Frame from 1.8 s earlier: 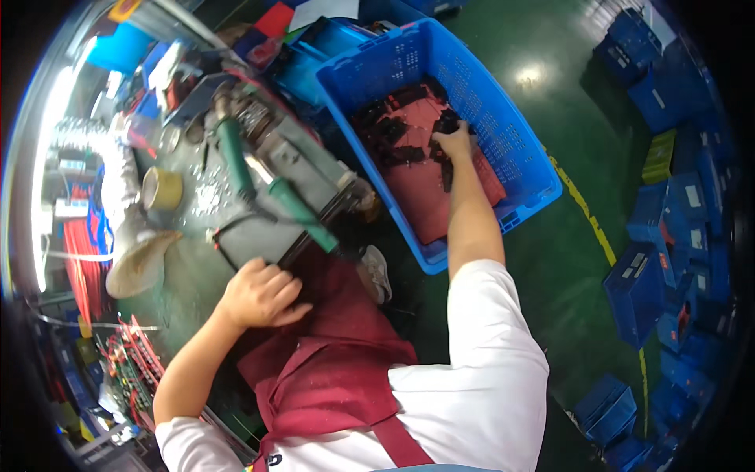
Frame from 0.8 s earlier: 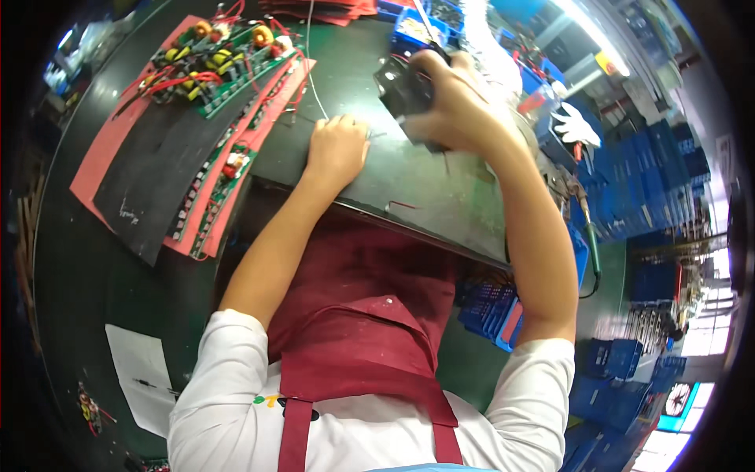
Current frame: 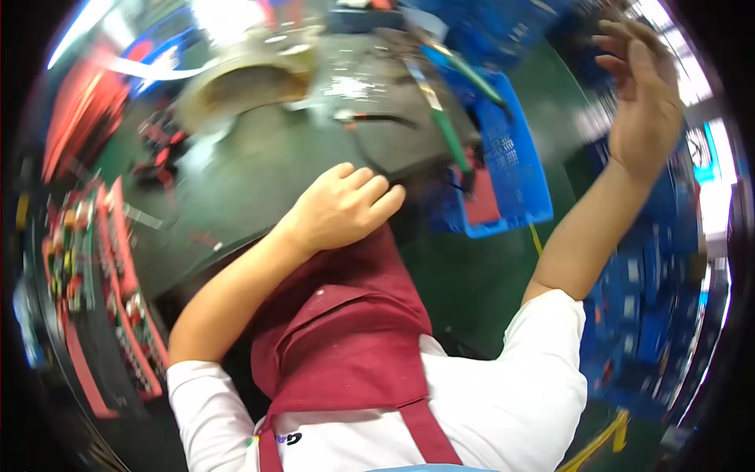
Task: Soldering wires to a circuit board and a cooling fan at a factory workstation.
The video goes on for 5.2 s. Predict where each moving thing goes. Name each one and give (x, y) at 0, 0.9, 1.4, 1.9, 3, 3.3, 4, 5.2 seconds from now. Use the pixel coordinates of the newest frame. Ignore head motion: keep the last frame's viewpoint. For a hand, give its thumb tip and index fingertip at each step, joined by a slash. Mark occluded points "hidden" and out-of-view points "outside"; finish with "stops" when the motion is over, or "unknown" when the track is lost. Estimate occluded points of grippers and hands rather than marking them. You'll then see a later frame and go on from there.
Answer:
bunch of black fan panels: hidden (407, 133) (404, 127) (417, 135) (160, 96) (128, 170) (152, 165) (152, 165)
left hand: (381, 203)/(390, 193) (348, 221)/(351, 202) (346, 231)/(345, 204) (359, 232)/(360, 204) (203, 221)/(173, 220) (153, 207)/(143, 205) (392, 221)/(395, 213) (363, 221)/(359, 203)
right hand: (640, 52)/(628, 21) (414, 161)/(399, 121) (409, 142)/(410, 115) (430, 148)/(432, 130) (247, 27)/outside (154, 134)/(151, 94) (613, 18)/(599, 17) (409, 142)/(422, 139)

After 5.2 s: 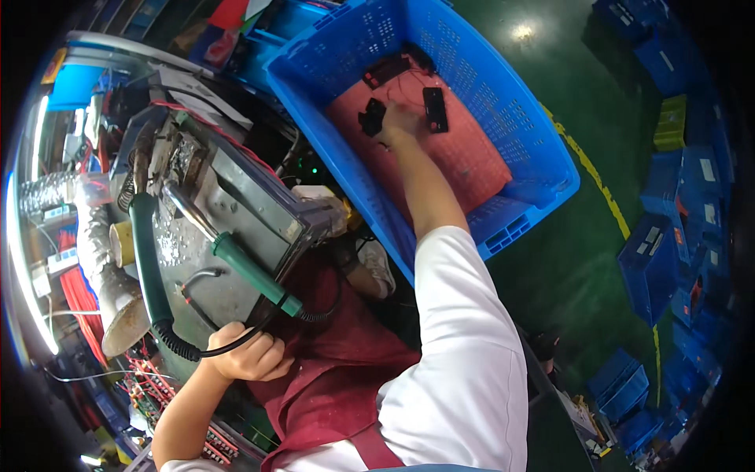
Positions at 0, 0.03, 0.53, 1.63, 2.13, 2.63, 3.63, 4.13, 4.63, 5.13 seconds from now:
bunch of black fan panels: (375, 117) (373, 119) (428, 112) (133, 382) (150, 334) (150, 326) stops
black panel with cooling fans: hidden hidden hidden hidden hidden (115, 350) (134, 419) (210, 430) (236, 406) (180, 384)
left hand: (290, 352)/(274, 346) (289, 353)/(274, 346) (298, 355)/(285, 346) (219, 391)/(217, 390) (204, 379)/(202, 377) (206, 380)/(201, 379) (133, 405)/(131, 402) (224, 444)/(211, 446) (249, 437)/(198, 414) (185, 392)/(192, 381)
right hand: (379, 131)/(395, 115) (377, 134)/(395, 118) (414, 131)/(437, 115) (155, 394)/(131, 372) (153, 328)/(124, 326) (123, 351)/(109, 330) (118, 349)/(107, 323) (215, 444)/(200, 390) (259, 409)/(243, 397) (249, 415)/(254, 409)

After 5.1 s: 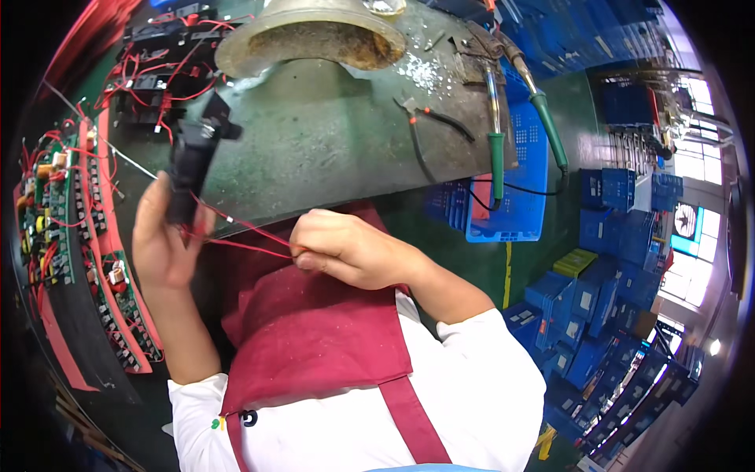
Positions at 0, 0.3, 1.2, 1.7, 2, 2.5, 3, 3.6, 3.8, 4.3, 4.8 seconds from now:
black panel with cooling fans: (197, 156) (252, 130) (274, 137) (269, 126) (267, 141) stops
green-handled soldering iron: (497, 139) (497, 139) (497, 139) (507, 170) (522, 170) (523, 126) (509, 199) (344, 269) (329, 257) (320, 240) (320, 238)
solder wire: (132, 162) (132, 162) (132, 162) (132, 162) (132, 162) (137, 181) (151, 188) (164, 200) (168, 193) (175, 192) (176, 190)
left hand: (159, 184)/(186, 174) (231, 150)/(226, 121) (241, 164)/(246, 121) (229, 152)/(235, 110) (222, 161)/(222, 112) (181, 187)/(175, 177) (195, 183)/(181, 179) (226, 197)/(219, 194) (231, 192)/(225, 189) (237, 192)/(231, 192) (238, 192)/(230, 186)
right hand: (301, 265)/(305, 260) (349, 229)/(352, 249) (533, 194)/(510, 186) (519, 206)/(504, 192) (543, 201)/(528, 179) (527, 138)/(531, 127) (542, 242)/(532, 194) (345, 290)/(351, 275) (326, 274)/(326, 264) (315, 259)/(314, 247) (314, 259)/(315, 246)

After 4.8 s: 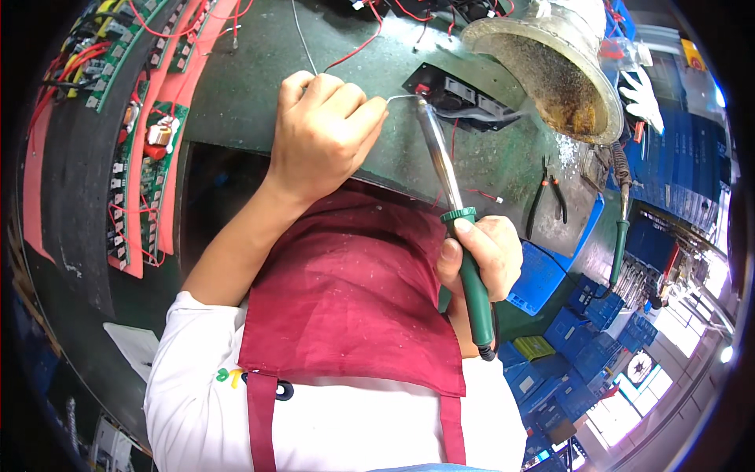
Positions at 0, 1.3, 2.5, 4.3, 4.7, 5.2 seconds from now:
green-handled soldering iron: (459, 218) (451, 221) (542, 200) (522, 181) (528, 209) (476, 194)
solder wire: (313, 65) (320, 63) (294, 48) stops
green circuit board with wires: (104, 50) (104, 50) (104, 50) hidden (257, 268) (375, 220)
left hand: (378, 117)/(379, 106) (387, 116)/(381, 106) (124, 127)/(119, 145) unknown
right hand: (440, 234)/(457, 224) (435, 232)/(447, 223) (522, 213)/(530, 198) (498, 200)/(512, 187) (498, 226)/(511, 216) (401, 213)/(450, 212)

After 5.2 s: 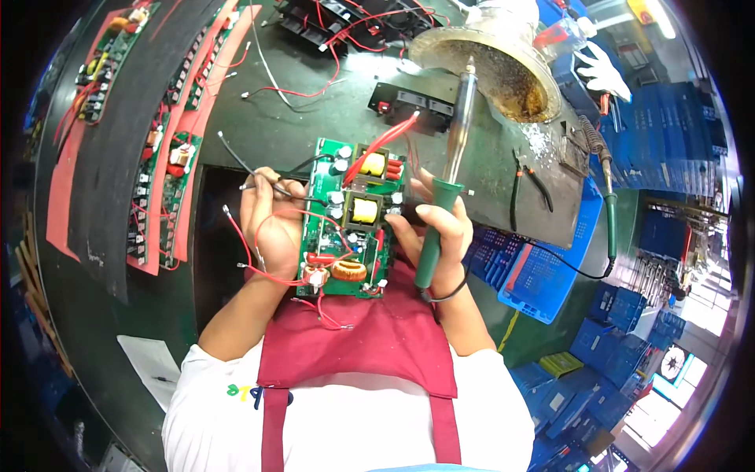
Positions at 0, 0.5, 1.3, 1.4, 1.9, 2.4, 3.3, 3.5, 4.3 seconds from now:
green-handled soldering iron: (447, 190) (438, 181) (453, 186) (459, 188) (468, 193) (502, 239) (455, 223) (451, 216) (449, 206)
left hand: (255, 176)/(270, 177) (194, 182)/(145, 156) (361, 111)/(356, 125) (358, 111)/(355, 123) (361, 113)/(364, 125) (358, 119)/(361, 125) (372, 125)/(367, 124) stops
right hand: (385, 219)/(423, 207) (380, 209)/(415, 196) (385, 219)/(431, 202) (392, 219)/(438, 203) (402, 225)/(449, 208) (502, 295)/(516, 243) (463, 269)/(464, 224) (457, 260)/(459, 217) (454, 249)/(458, 207)

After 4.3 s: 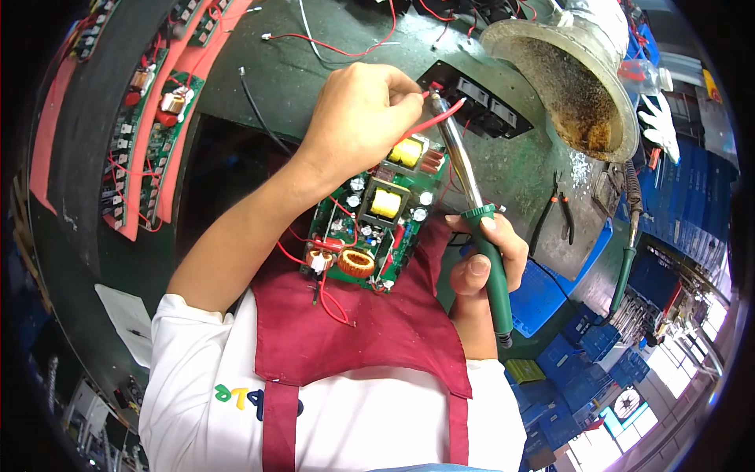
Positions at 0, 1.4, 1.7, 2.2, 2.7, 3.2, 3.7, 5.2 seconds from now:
black panel with cooling fans: (477, 101) (477, 101) (477, 101) (477, 101) (479, 104) (475, 105) (478, 105) (480, 120)
green-handled soldering iron: (480, 216) (480, 249) (557, 231) (558, 133) (561, 128) (560, 121) (564, 122) (617, 255)
left hand: (416, 100)/(408, 92) (420, 100)/(413, 97) (418, 97)/(413, 94) (413, 97)/(408, 89) (420, 99)/(415, 92) (415, 100)/(409, 91) (416, 98)/(411, 92) (424, 115)/(425, 106)
right hand: (474, 266)/(489, 218) (454, 290)/(484, 252) (539, 265)/(557, 234) (523, 144)/(538, 139) (526, 135)/(543, 131) (528, 129)/(545, 122) (528, 128)/(546, 122) (629, 296)/(634, 254)

